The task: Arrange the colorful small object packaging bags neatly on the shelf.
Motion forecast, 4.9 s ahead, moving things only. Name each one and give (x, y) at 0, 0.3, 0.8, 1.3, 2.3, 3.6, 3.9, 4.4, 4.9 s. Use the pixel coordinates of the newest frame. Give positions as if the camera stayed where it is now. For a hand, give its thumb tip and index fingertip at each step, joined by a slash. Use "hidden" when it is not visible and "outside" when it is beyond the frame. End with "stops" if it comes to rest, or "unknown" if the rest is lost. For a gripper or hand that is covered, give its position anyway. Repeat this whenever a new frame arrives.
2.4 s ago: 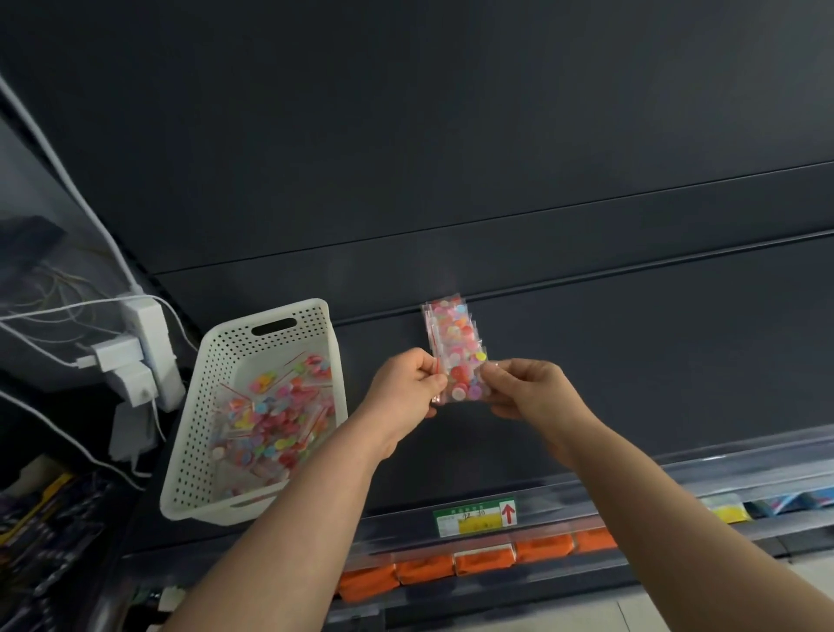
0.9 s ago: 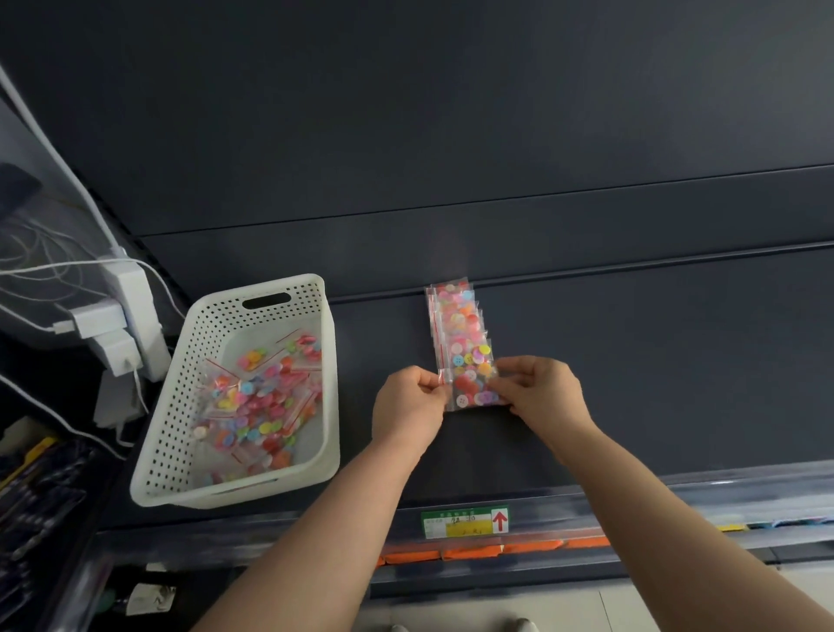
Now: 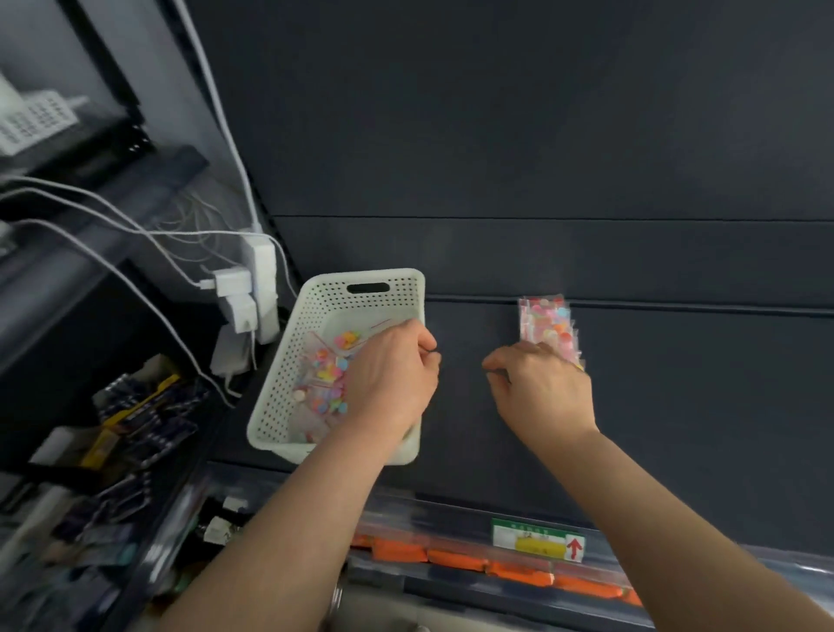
small bag of colorful buttons: hidden hidden (364, 354) (343, 335) (555, 418) (557, 402) stops
small bag of pink and yellow buttons: hidden hidden hidden hidden hidden hidden (374, 379) (396, 346) (552, 426)
left hand: (433, 344)/(430, 339) (328, 364)/(331, 358) (371, 347)/(360, 338) (331, 320)/(331, 335) (530, 405)/(537, 406) (371, 368)/(373, 363) (399, 390)/(373, 375) (383, 337)/(388, 340) (522, 419)/(523, 427)
right hand: (500, 367)/(486, 363) (411, 366)/(419, 359) (400, 366)/(409, 358) (404, 364)/(409, 354) (565, 418)/(571, 401) (461, 383)/(452, 382) (406, 380)/(412, 370) (410, 385)/(414, 350) (555, 426)/(554, 435)

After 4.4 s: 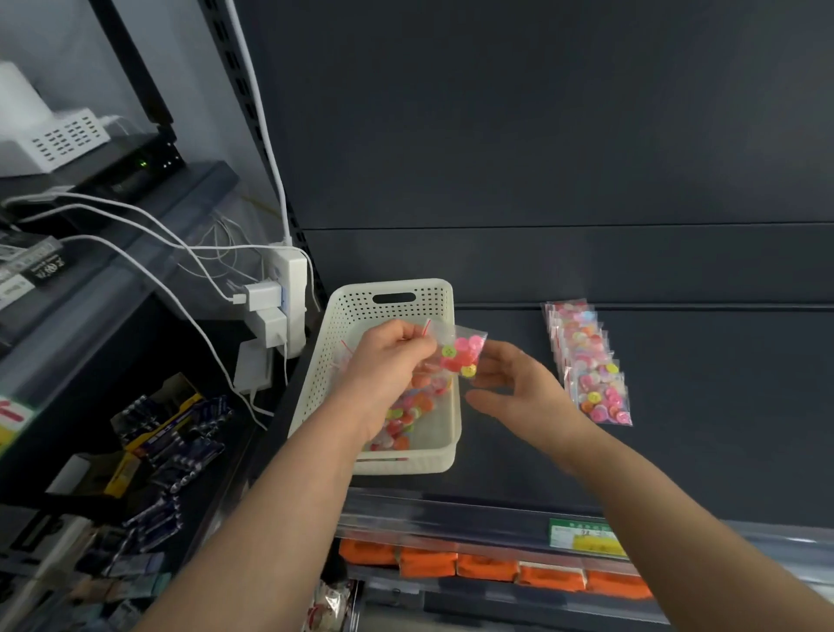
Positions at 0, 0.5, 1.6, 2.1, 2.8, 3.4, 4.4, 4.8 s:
small bag of pink and yellow buttons: (457, 349) (610, 421) hidden (610, 414) (610, 414) hidden hidden hidden
small bag of colorful buttons: hidden hidden hidden (387, 350) (472, 328) (632, 411) (612, 427) (610, 428)
left hand: (434, 343)/(438, 346) (568, 418)/(571, 426) (535, 367)/(532, 365) (373, 358)/(375, 352) (460, 334)/(458, 327) (605, 401)/(596, 380) (590, 414)/(551, 387) (513, 368)/(509, 363)
right hand: (464, 390)/(463, 355) (605, 423)/(607, 431) (578, 380)/(562, 375) (443, 381)/(444, 361) (484, 338)/(497, 314) (654, 375)/(646, 387) (624, 414)/(635, 392) (564, 379)/(548, 372)

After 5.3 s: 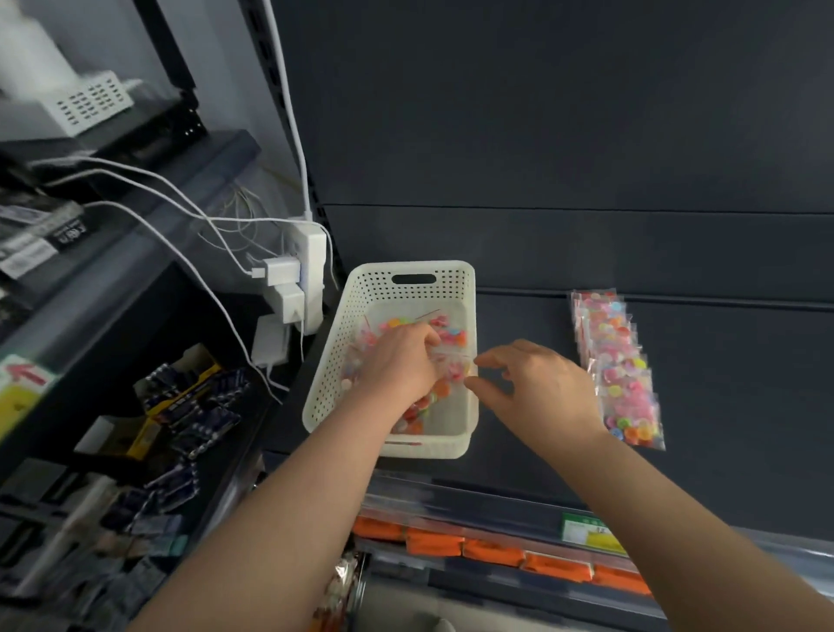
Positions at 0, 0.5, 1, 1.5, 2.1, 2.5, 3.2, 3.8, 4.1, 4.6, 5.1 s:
small bag of colorful buttons: (446, 349) (446, 311) (593, 371) (648, 457) (644, 446) (644, 446) (644, 446) hidden hidden hidden hidden
small bag of colorful buttons: hidden hidden hidden hidden hidden hidden (440, 373) (529, 362) (660, 452) (707, 495) (667, 479)
left hand: (452, 358)/(440, 336) (419, 292)/(429, 300) (552, 363)/(559, 370) (605, 443)/(598, 448) (610, 408)/(584, 393) (445, 355)/(443, 354) (448, 363)/(446, 351) (510, 336)/(512, 341) (610, 414)/(612, 417) (674, 463)/(651, 440) (614, 442)/(604, 437)
right hand: (462, 374)/(475, 362) (466, 372)/(478, 357) (625, 358)/(607, 367) (652, 440)/(674, 426) (653, 407)/(659, 394) (525, 380)/(510, 379) (466, 382)/(471, 376) (548, 362)/(539, 357) (671, 415)/(650, 428) (696, 475)/(691, 458) (662, 457)/(677, 441)

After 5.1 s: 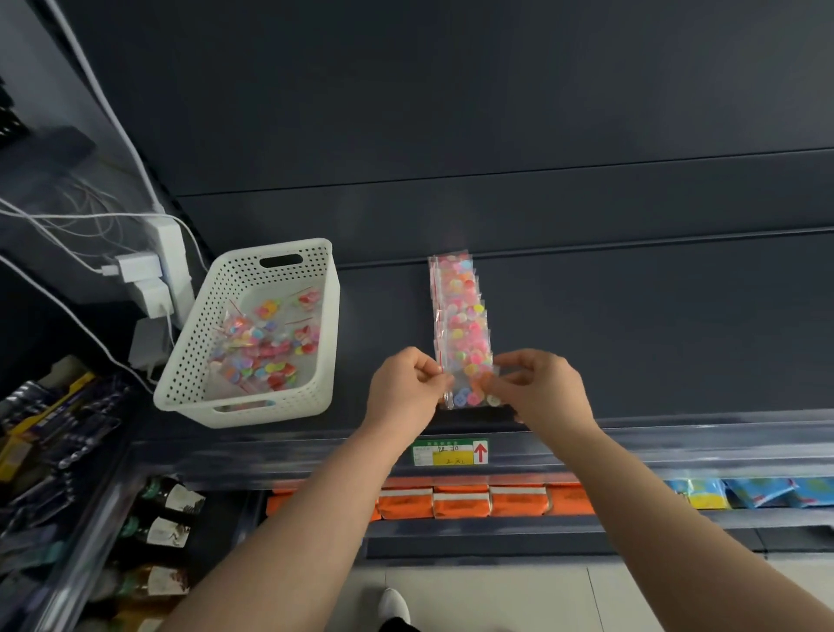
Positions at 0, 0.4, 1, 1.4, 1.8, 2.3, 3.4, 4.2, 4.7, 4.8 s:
small bag of colorful buttons: (469, 390) (466, 383) (449, 380) (449, 380) (449, 380) (449, 380) hidden hidden hidden hidden
small bag of pink and red buttons: (305, 336) (305, 336) (305, 336) (310, 334) (309, 294) (423, 341) (469, 399) (461, 391) stops
left hand: (447, 373)/(437, 370) (452, 367)/(425, 350) (285, 337)/(288, 342) (294, 328)/(290, 316) (301, 289)/(302, 294) (418, 332)/(408, 323) (444, 382)/(433, 371) (434, 353)/(423, 342) (252, 348)/(256, 346) (258, 337)/(261, 336)
right hand: (476, 376)/(491, 363) (478, 370)/(506, 345) (367, 343)/(358, 344) (315, 343)/(316, 331) (326, 341)/(321, 331) (412, 343)/(419, 336) (477, 387)/(494, 373) (463, 347)/(464, 329) (330, 329)/(325, 330) (313, 325)/(316, 321)

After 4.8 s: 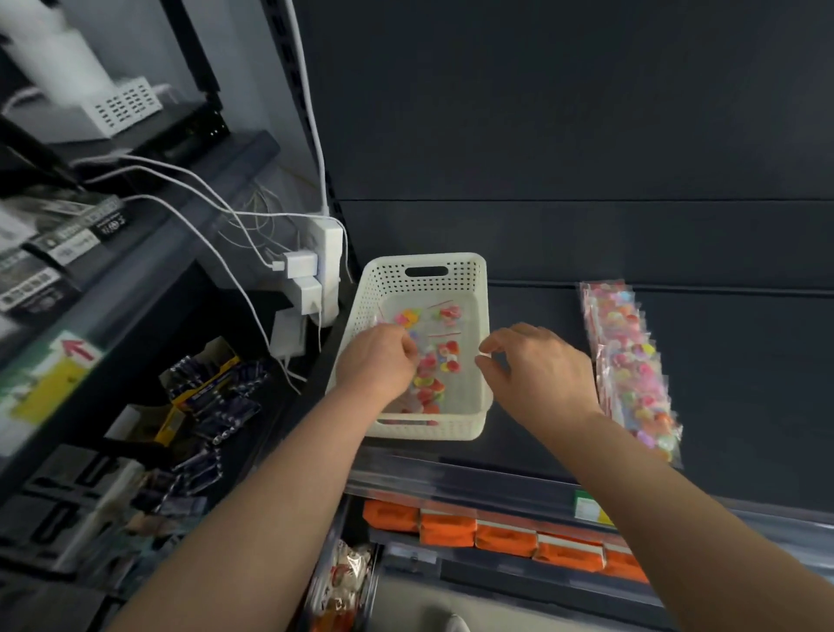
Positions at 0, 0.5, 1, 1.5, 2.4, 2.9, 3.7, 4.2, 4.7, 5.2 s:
white perforated plastic basket: (414, 345) (414, 345) (414, 345) (414, 345) (414, 345) (414, 345) (488, 349) (493, 344) stops
small bag of colorful buttons: (447, 356) (451, 357) (515, 318) (661, 429) (654, 454) (663, 453) stops
small bag of colorful buttons: (448, 313) (448, 313) (448, 313) (448, 313) (448, 313) (448, 313) (448, 313) (448, 313) (516, 322) (645, 251)
left hand: (415, 350)/(416, 348) (447, 337)/(441, 338) (491, 293)/(489, 303) (636, 414)/(633, 420) (637, 438)/(599, 410) (447, 361)/(443, 358) (486, 353)/(481, 333) (496, 323)/(510, 329) (523, 309)/(515, 309) (657, 256)/(638, 266)
right hand: (485, 348)/(483, 343) (483, 351)/(481, 347) (514, 327)/(525, 314) (683, 437)/(683, 401) (674, 431)/(679, 400) (538, 372)/(525, 364) (576, 383)/(565, 362) (634, 377)/(608, 362) (653, 334)/(635, 321) (708, 310)/(689, 313)

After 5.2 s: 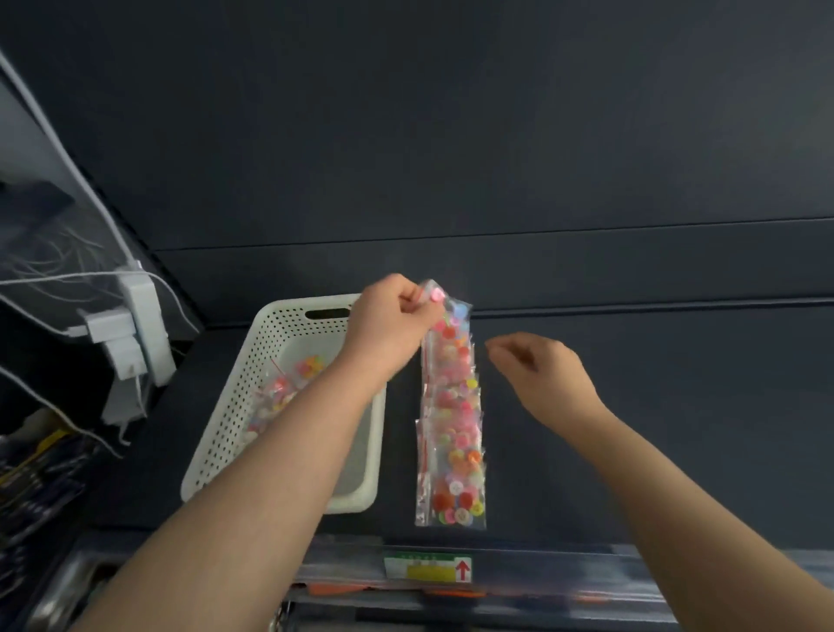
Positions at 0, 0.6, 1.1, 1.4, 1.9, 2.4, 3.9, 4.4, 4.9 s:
small bag of colorful buttons: (434, 295) (597, 363) (560, 329) (556, 325) (557, 325) (559, 324) (559, 324) (559, 324) hidden
small bag of colorful buttons: (308, 367) (308, 367) (308, 367) (308, 367) (308, 367) (309, 368) (544, 367) (566, 365) (553, 337)
left hand: (443, 299)/(426, 311) (577, 354)/(585, 361) (538, 322)/(540, 326) (538, 318)/(522, 314) (461, 302)/(469, 308) (284, 380)/(296, 377) (535, 378)/(531, 354) (554, 368)/(554, 365) (541, 328)/(517, 320)
right hand: (497, 349)/(485, 351) (623, 345)/(616, 355) (576, 326)/(584, 314) (571, 321)/(586, 306) (541, 320)/(528, 326) (370, 374)/(373, 358) (581, 346)/(571, 361) (600, 363)/(594, 356) (587, 330)/(594, 318)

